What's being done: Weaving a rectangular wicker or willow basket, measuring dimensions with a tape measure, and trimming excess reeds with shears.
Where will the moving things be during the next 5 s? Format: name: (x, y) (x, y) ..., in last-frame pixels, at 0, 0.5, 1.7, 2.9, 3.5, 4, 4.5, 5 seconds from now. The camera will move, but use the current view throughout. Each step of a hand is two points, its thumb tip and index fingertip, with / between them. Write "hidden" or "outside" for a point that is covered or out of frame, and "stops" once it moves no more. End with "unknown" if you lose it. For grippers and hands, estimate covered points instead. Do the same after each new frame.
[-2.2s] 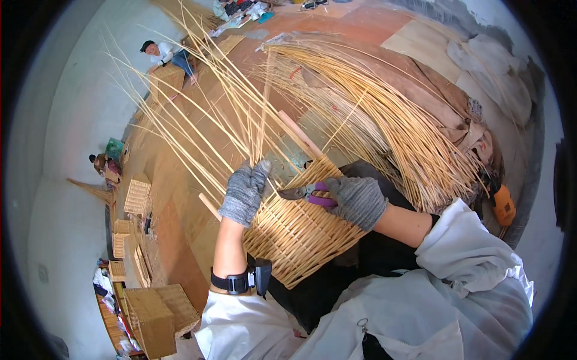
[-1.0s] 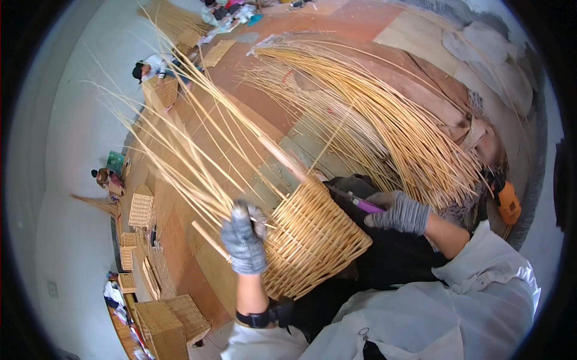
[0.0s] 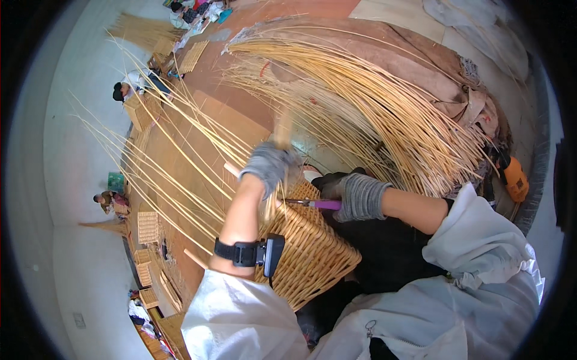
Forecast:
rectangular wicker basket with upright stakes: (308, 252) (303, 247) (295, 259) (280, 268) (305, 239) (309, 239) (295, 245) (285, 264)
purple-handled shears: (312, 204) (319, 213) (312, 208) (257, 254) (321, 186) (303, 186) (281, 172) (313, 159)
bunch of short reed offcuts: (281, 146) (233, 186) (241, 186) (178, 254) (295, 134) (293, 132) (239, 187) (265, 161)
left hand: (283, 151)/(279, 156) (254, 191)/(259, 187) (262, 199)/(254, 200) (190, 255)/(203, 263) (291, 158)/(281, 149) (287, 165)/(279, 157) (260, 205)/(263, 203) (287, 178)/(283, 183)
right hand: (337, 229)/(337, 210) (336, 237)/(343, 225) (333, 233)/(332, 192) (281, 268)/(271, 242) (331, 199)/(337, 200) (319, 202)/(331, 197) (292, 202)/(279, 170) (318, 193)/(309, 177)

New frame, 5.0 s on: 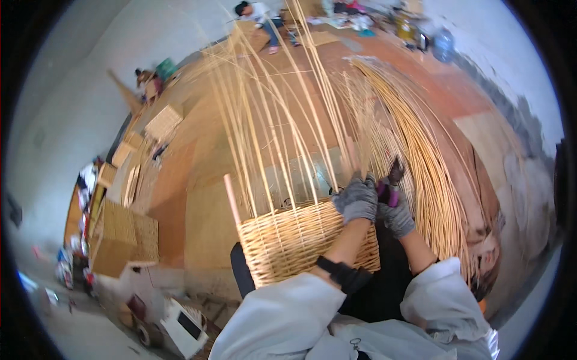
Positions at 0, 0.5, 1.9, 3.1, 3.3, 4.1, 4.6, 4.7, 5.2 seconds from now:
rectangular wicker basket with upright stakes: (303, 241) (312, 243) (336, 241) (338, 236) (339, 236) (328, 237) (316, 236) (292, 250) (318, 229)
purple-handled shears: (389, 184) (402, 211) (360, 224) (386, 185) (386, 182) (441, 258) (445, 243) stops
bunch of short reed offcuts: (361, 157) (216, 194) (398, 170) (392, 162) (393, 161) (240, 198) (196, 252) (223, 251) outside
left hand: (368, 181)/(354, 183) (235, 217)/(243, 215) (377, 174)/(369, 163) (367, 172)/(354, 161) (369, 170)/(357, 161) (266, 217)/(271, 214) (220, 256)/(225, 245) (240, 268)/(244, 255) outside
right hand: (374, 209)/(375, 193) (388, 242)/(389, 226) (365, 252)/(376, 228) (393, 189)/(390, 212) (388, 189)/(392, 208) (430, 266)/(433, 268) (360, 248)/(366, 226) (292, 299)/(287, 276) (334, 198)/(332, 196)

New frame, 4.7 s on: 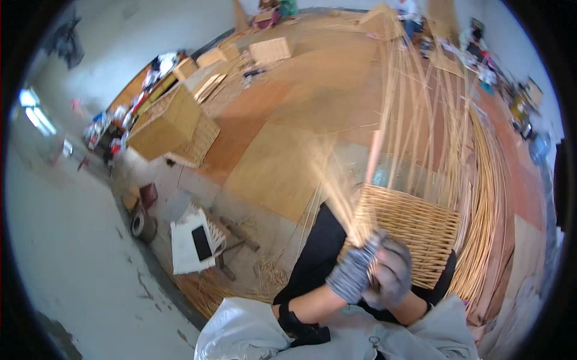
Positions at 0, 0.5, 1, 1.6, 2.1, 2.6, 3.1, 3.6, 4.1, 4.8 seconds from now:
rectangular wicker basket with upright stakes: (406, 234) (399, 227) (411, 224) (404, 231) (402, 254) (435, 197) (450, 237) (424, 222) (404, 237) (441, 229)
bunch of short reed offcuts: (341, 198) (181, 321) (204, 327) hidden hidden hidden hidden hidden hidden hidden
left hand: (351, 224)/(357, 214) (194, 322)/(201, 326) (215, 330)/(219, 332) (338, 195)/(328, 189) (355, 206)/(355, 213) (337, 166)/(335, 163) (311, 200)/(315, 188) (328, 163)/(337, 167) (366, 190)/(357, 172) (418, 220)/(409, 184)
right hand: (375, 279)/(386, 255) (434, 211)/(430, 208) (441, 228)/(439, 228) (457, 209)/(456, 207) (452, 237)/(449, 234) (439, 251)/(454, 231) (498, 253)/(508, 237) (482, 235)/(467, 223) (474, 266)/(472, 257) (368, 308)/(367, 306)

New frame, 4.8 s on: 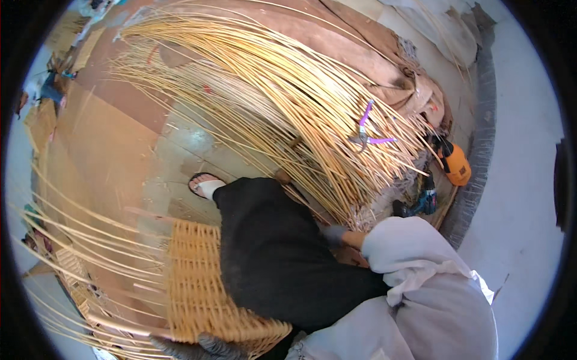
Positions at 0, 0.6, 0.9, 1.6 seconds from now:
rectangular wicker basket with upright stakes: (206, 286) (241, 316) (214, 340) (191, 346)
small tape measure: hidden (375, 236) (418, 199) (208, 343)
left hand: (195, 335)/(152, 336) (224, 285)/(151, 277) (245, 240)/(182, 228) (195, 342)/(190, 338)
right hand: (328, 238)/(326, 235) (372, 243)/(377, 241) (417, 203)/(426, 190) (229, 354)/(211, 346)

